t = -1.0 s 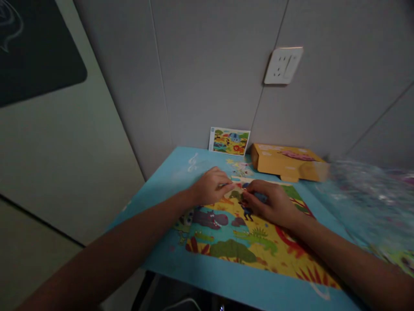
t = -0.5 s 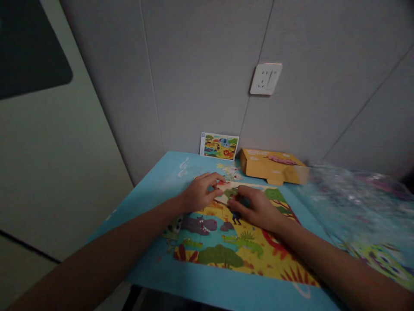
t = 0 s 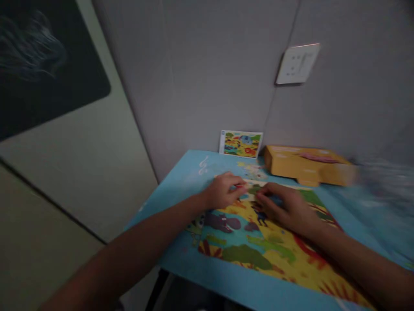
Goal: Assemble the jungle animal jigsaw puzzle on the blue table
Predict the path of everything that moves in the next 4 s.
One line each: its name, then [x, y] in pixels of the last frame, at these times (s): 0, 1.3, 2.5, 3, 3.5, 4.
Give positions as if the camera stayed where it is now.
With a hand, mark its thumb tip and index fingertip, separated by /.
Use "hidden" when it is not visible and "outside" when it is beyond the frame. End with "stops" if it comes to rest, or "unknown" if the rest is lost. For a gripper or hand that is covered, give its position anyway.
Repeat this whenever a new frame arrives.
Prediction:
jungle animal jigsaw puzzle: [268, 232] [268, 232] [268, 232] [268, 232] [264, 225] [261, 227]
green and cream puzzle piece: [254, 189] [230, 182] [224, 182] stops
left hand: [248, 191]/[247, 193] [230, 184]/[230, 177] [248, 208]/[250, 189] [243, 197]/[239, 181] [230, 187]/[229, 179] [230, 186]/[229, 179]
right hand: [259, 198]/[261, 204] [258, 194]/[254, 186] [255, 202]/[249, 188] [257, 201]/[258, 181] [290, 210]/[289, 186] [286, 214]/[288, 188]

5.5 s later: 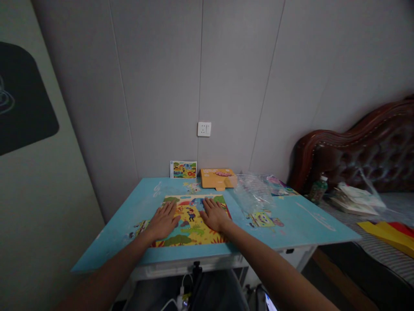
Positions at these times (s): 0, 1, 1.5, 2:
jungle animal jigsaw puzzle: [193, 219] [196, 219] [196, 218] [223, 220]
clear plastic bag: [251, 193] [165, 203] [128, 201] hidden
left hand: [179, 217]/[176, 205] [158, 219]/[159, 207] [131, 210]/[126, 211] unknown
right hand: [201, 212]/[203, 201] [171, 225]/[172, 212] [147, 239]/[161, 218] [178, 234]/[192, 214]

